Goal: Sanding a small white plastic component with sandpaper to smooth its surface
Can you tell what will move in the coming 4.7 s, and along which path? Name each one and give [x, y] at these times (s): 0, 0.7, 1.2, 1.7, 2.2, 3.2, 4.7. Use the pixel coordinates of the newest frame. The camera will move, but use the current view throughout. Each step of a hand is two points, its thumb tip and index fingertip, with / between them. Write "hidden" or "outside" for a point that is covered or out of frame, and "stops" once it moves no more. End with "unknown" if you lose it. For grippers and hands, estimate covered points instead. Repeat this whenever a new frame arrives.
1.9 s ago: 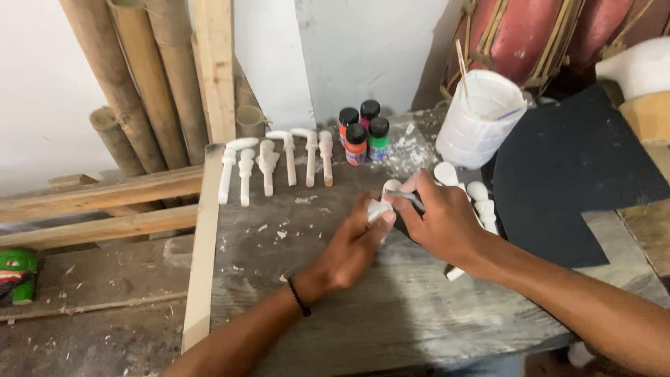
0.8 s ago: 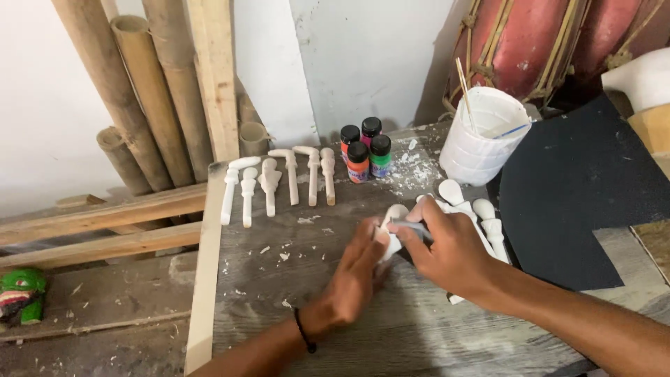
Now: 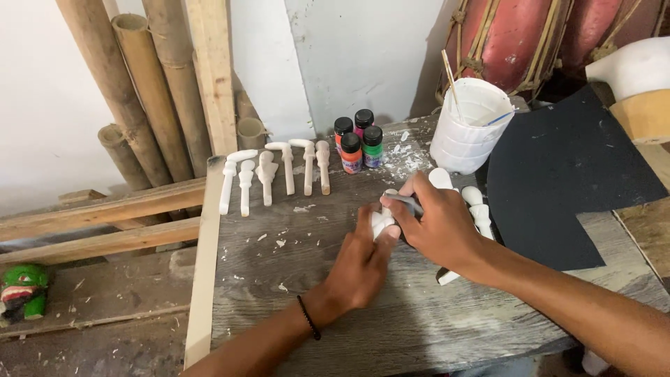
left hand: [392, 226]/[393, 212] [395, 236]/[381, 224] [395, 232]/[377, 227] [388, 237]/[369, 220] [387, 234]/[370, 212] [391, 234]/[381, 229] [374, 214]/[382, 203]
right hand: [387, 204]/[408, 202] [392, 214]/[400, 212] [389, 203]/[411, 209] [385, 215]/[402, 215] [390, 215]/[404, 212] [393, 198]/[413, 206] [390, 210]/[403, 210]

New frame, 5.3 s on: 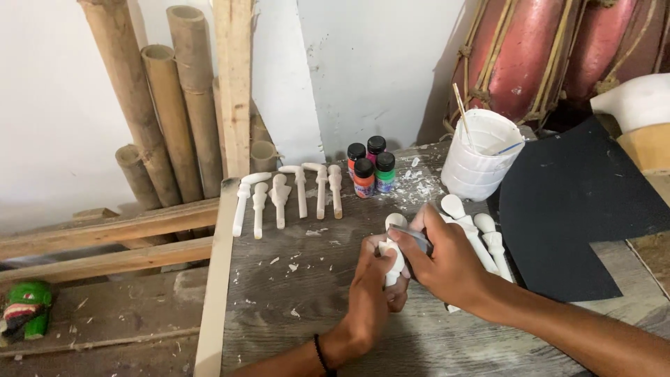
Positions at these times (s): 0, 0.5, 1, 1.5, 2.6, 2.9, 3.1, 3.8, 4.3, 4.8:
white spoon-shaped component with flared collar: [395, 256] [382, 237] [399, 249] [378, 230] [392, 237] [386, 235] [374, 228] [386, 238] stops
small folded gray sandpaper: [414, 238] [421, 241] [423, 238] [429, 222] [412, 234] [404, 246] [394, 237] [405, 229] [406, 247] [402, 263]
left hand: [391, 254]/[397, 244] [378, 244]/[383, 243] [396, 252]/[398, 252] [378, 242]/[381, 234] [407, 256]/[395, 235] [405, 255]/[393, 234] [390, 246]/[379, 225] [405, 254]/[386, 231] [398, 252]/[385, 241] [400, 254]/[384, 248]
right hand: [395, 235]/[417, 244] [398, 238]/[410, 250] [402, 233]/[424, 240] [441, 223]/[439, 231] [416, 229]/[409, 214] [411, 236]/[410, 233] [400, 255]/[403, 236] [407, 237]/[403, 220] [416, 239]/[409, 238] [416, 260]/[404, 253]

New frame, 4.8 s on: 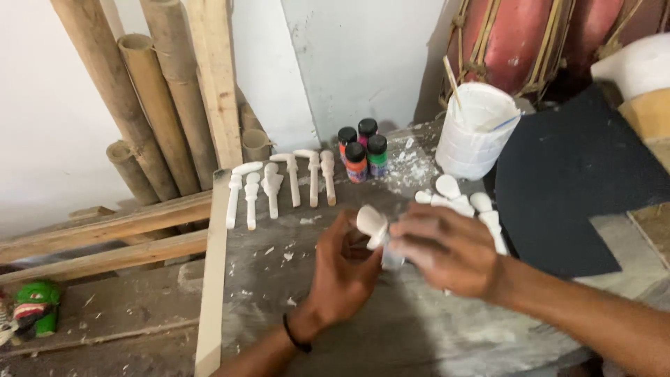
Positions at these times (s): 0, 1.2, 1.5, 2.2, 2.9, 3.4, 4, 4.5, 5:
white spoon-shaped component with flared collar: [374, 227] [386, 247] [383, 244] [382, 247] [381, 244] [376, 237] [355, 215] [359, 210] [377, 225]
small folded gray sandpaper: [393, 253] [407, 226] [395, 238] [400, 230] [398, 225] [396, 221] [437, 192] [401, 200] [411, 217]
left hand: [393, 243]/[376, 238] [403, 252]/[376, 252] [401, 253]/[380, 245] [402, 256]/[381, 247] [399, 255]/[374, 248] [394, 244]/[365, 240] [352, 229]/[355, 194] [347, 217]/[350, 189] [372, 226]/[377, 217]
right hand: [407, 250]/[395, 243] [404, 239]/[401, 227] [394, 239]/[398, 232] [400, 236]/[393, 234] [403, 232]/[386, 225] [389, 229]/[390, 222] [442, 183]/[430, 189] [402, 205]/[404, 187] [380, 215]/[384, 202]

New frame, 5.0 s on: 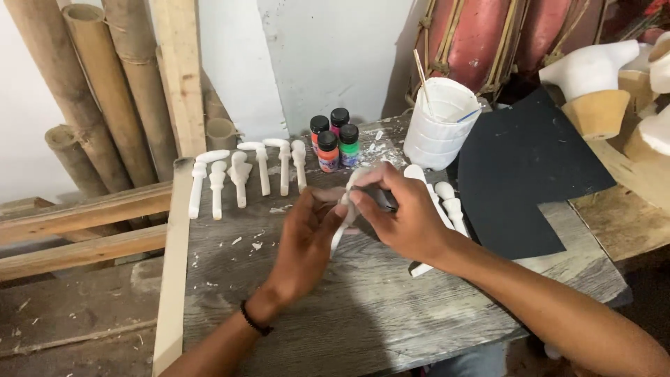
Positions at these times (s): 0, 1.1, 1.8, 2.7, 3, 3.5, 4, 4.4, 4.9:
white spoon-shaped component with flared collar: [348, 206] [357, 223] [353, 218] [355, 213] [351, 215] [352, 211] [349, 215] [357, 221] [358, 216]
small folded gray sandpaper: [381, 197] [393, 204] [386, 199] [383, 192] [382, 197] [380, 198] [377, 197] [383, 192] [385, 194]
left hand: [342, 207]/[347, 198] [350, 216]/[353, 208] [341, 207]/[349, 204] [348, 211]/[349, 206] [345, 207]/[350, 203] [346, 208]/[348, 203] [345, 207]/[344, 203] [353, 212]/[355, 207] [352, 212]/[349, 212]
right hand: [351, 196]/[354, 183] [363, 194]/[368, 193] [361, 191]/[365, 193] [362, 185]/[367, 187] [360, 192]/[362, 190] [357, 190]/[361, 188] [351, 194]/[360, 187] [358, 189]/[369, 185] [364, 189]/[369, 186]

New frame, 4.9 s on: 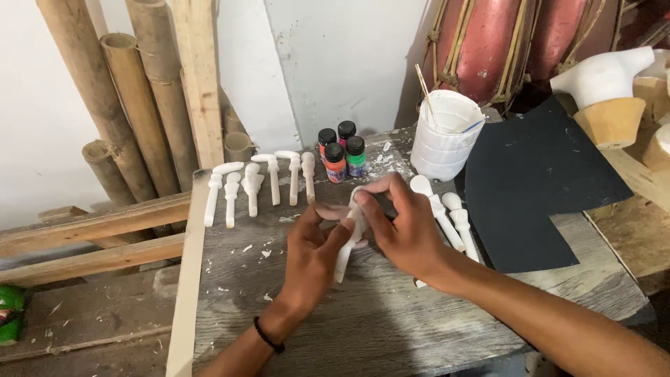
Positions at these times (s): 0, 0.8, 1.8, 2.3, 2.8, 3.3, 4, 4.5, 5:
white spoon-shaped component with flared collar: [357, 225] [354, 229] [353, 224] [346, 223] [349, 226] [341, 214] [329, 228] [332, 233] [333, 234]
small folded gray sandpaper: [383, 204] [380, 203] [388, 212] [380, 218] [382, 214] [399, 207] [378, 218] [379, 212] [374, 219]
left hand: [351, 221]/[348, 222] [346, 220]/[349, 218] [361, 231]/[353, 235] [359, 240]/[347, 197] [358, 241]/[346, 201] [339, 231]/[342, 201] [340, 234]/[336, 219] [343, 246]/[341, 208] [341, 246]/[348, 207]
right hand: [362, 199]/[368, 197] [358, 200]/[367, 199] [363, 211]/[369, 208] [356, 221]/[359, 211] [358, 216]/[362, 210] [373, 209]/[377, 193] [363, 221]/[364, 211] [363, 215]/[363, 203] [359, 221]/[359, 212]

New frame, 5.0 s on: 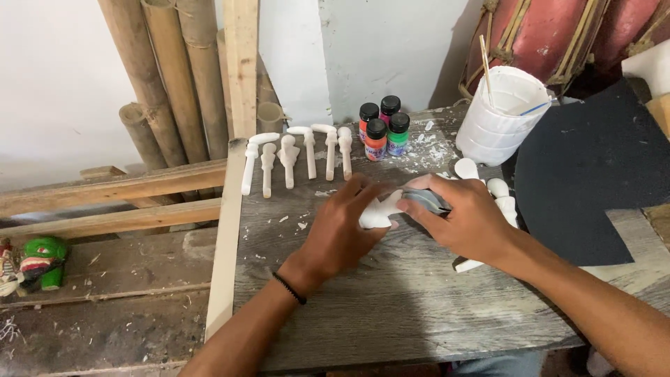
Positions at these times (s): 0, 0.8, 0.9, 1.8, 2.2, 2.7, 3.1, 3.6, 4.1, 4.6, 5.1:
white spoon-shaped component with flared collar: [378, 213] [380, 202] [381, 202] [371, 200] [376, 198] [382, 206] [385, 213] stops
small folded gray sandpaper: [424, 200] [440, 183] [426, 182] [405, 198] [403, 186] [416, 188] [418, 199] [424, 194] [423, 198] [420, 196] [424, 191]
left hand: [384, 225]/[396, 186] [387, 214]/[388, 189] [387, 215]/[388, 190] [384, 212]/[379, 189] [387, 214]/[385, 179] [399, 220]/[388, 186] [403, 226]/[391, 196] [405, 228]/[395, 196] [405, 228]/[394, 196] stops
right hand: [407, 202]/[408, 192] [427, 178]/[429, 170] [423, 177]/[418, 174] [405, 204]/[398, 198] [416, 192]/[413, 189] [420, 191]/[419, 183] [403, 204]/[416, 187] [413, 185]/[424, 185] [405, 197]/[418, 186] [404, 195]/[423, 185] [412, 189]/[428, 177]

